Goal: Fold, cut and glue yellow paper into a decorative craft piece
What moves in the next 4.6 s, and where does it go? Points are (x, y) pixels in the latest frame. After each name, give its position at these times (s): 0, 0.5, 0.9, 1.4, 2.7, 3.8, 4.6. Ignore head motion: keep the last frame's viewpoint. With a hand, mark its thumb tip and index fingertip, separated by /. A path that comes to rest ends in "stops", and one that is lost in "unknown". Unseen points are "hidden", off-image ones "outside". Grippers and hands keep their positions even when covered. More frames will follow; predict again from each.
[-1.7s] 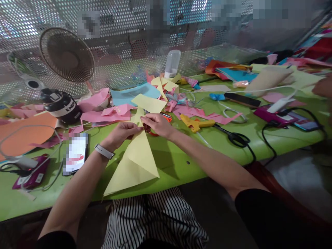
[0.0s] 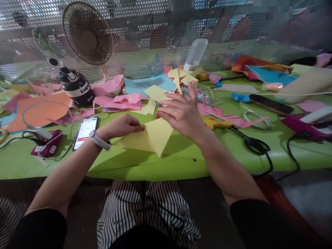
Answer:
folded yellow paper: (150, 136) (157, 142) (156, 145) (159, 132) (136, 146) (133, 147) (133, 146)
left hand: (145, 129)/(137, 136) (153, 133)/(142, 138) (148, 136)/(139, 139) (119, 131)/(116, 134) (137, 134)/(138, 127) (131, 147)/(136, 135) (131, 146)/(135, 135)
right hand: (157, 112)/(154, 114) (154, 127)/(153, 131) (150, 131)/(151, 133) (156, 118)/(157, 123) (151, 143)/(143, 143) (139, 142)/(140, 136) (137, 139)/(139, 133)

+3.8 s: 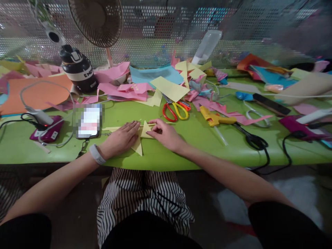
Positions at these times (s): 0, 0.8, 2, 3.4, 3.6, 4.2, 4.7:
left hand: (137, 136)/(142, 125) (137, 135)/(140, 125) (135, 137)/(143, 128) (135, 138)/(141, 132) (136, 138)/(142, 132) (142, 136)/(142, 129) (141, 133)/(143, 120)
right hand: (146, 132)/(146, 126) (142, 129)/(144, 123) (144, 128)/(144, 122) (143, 127)/(142, 124) (144, 130)/(142, 126) (137, 156)/(139, 135) (138, 157)/(140, 133)

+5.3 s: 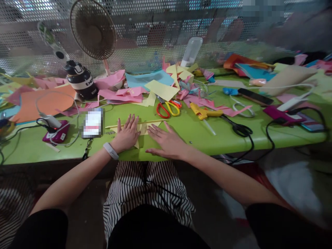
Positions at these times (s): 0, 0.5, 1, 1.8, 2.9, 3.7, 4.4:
folded yellow paper: (141, 130) (137, 131) (138, 133) (136, 132) (133, 130) (130, 127) (128, 129)
left hand: (138, 131)/(137, 117) (136, 133)/(135, 122) (139, 133)/(136, 122) (134, 135)/(128, 122) (130, 127)/(128, 118) (128, 132)/(125, 122) (124, 137)/(125, 128)
right hand: (145, 151)/(145, 131) (135, 134)/(136, 126) (136, 141)/(136, 123) (139, 133)/(140, 119) (136, 137)/(129, 127) (138, 131)/(132, 133) (129, 130)/(133, 133)

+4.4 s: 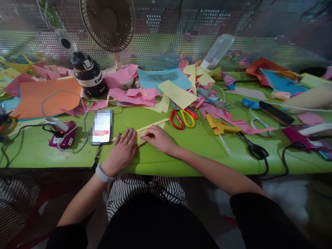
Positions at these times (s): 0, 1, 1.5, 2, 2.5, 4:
left hand: (135, 146)/(136, 133) (134, 146)/(138, 132) (142, 149)/(143, 133) (143, 151)/(142, 135) (143, 152)/(143, 135) (147, 157)/(145, 141)
right hand: (140, 137)/(145, 141) (142, 136)/(147, 140) (144, 134)/(148, 138) (146, 129)/(147, 134) (147, 153)/(142, 138) (148, 150)/(144, 135)

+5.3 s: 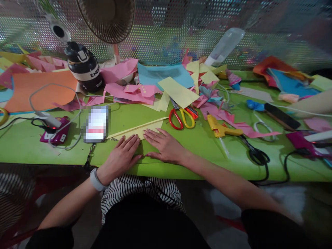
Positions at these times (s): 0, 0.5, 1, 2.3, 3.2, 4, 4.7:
folded yellow paper: (140, 131) (140, 131) (140, 132) (135, 133) (134, 134) (148, 109) (152, 112)
left hand: (142, 156)/(141, 141) (142, 156)/(142, 141) (141, 156)/(142, 141) (138, 158)/(136, 140) (121, 158)/(122, 144) (151, 105)/(148, 106) (156, 113)/(153, 111)
right hand: (146, 156)/(142, 136) (145, 156)/(140, 135) (145, 157)/(140, 138) (138, 140)/(149, 143) (147, 123)/(145, 120) (161, 108)/(156, 111) (156, 115)/(157, 109)

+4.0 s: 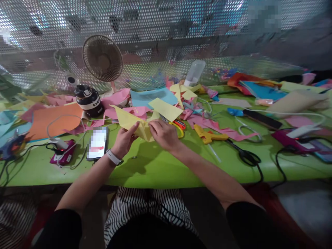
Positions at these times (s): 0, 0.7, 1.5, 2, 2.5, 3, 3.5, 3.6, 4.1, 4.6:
folded yellow paper: (140, 127) (144, 128) (144, 130) (141, 133) (145, 142) (145, 138) (143, 142) (146, 149) (150, 152) (149, 149)
left hand: (140, 123)/(139, 124) (146, 129)/(145, 127) (146, 130)/(143, 127) (146, 130)/(142, 129) (152, 142)/(151, 138) (150, 137)/(148, 134) (146, 146)/(148, 150) (150, 167)/(153, 172) (152, 170)/(154, 149) (152, 167)/(150, 144)
right hand: (151, 125)/(148, 127) (148, 130)/(149, 126) (149, 129)/(149, 131) (145, 136)/(147, 130) (147, 131)/(153, 132) (148, 128)/(151, 131) (151, 141)/(151, 140) (155, 145)/(155, 143) (160, 140)/(155, 141) (158, 145)/(153, 132)

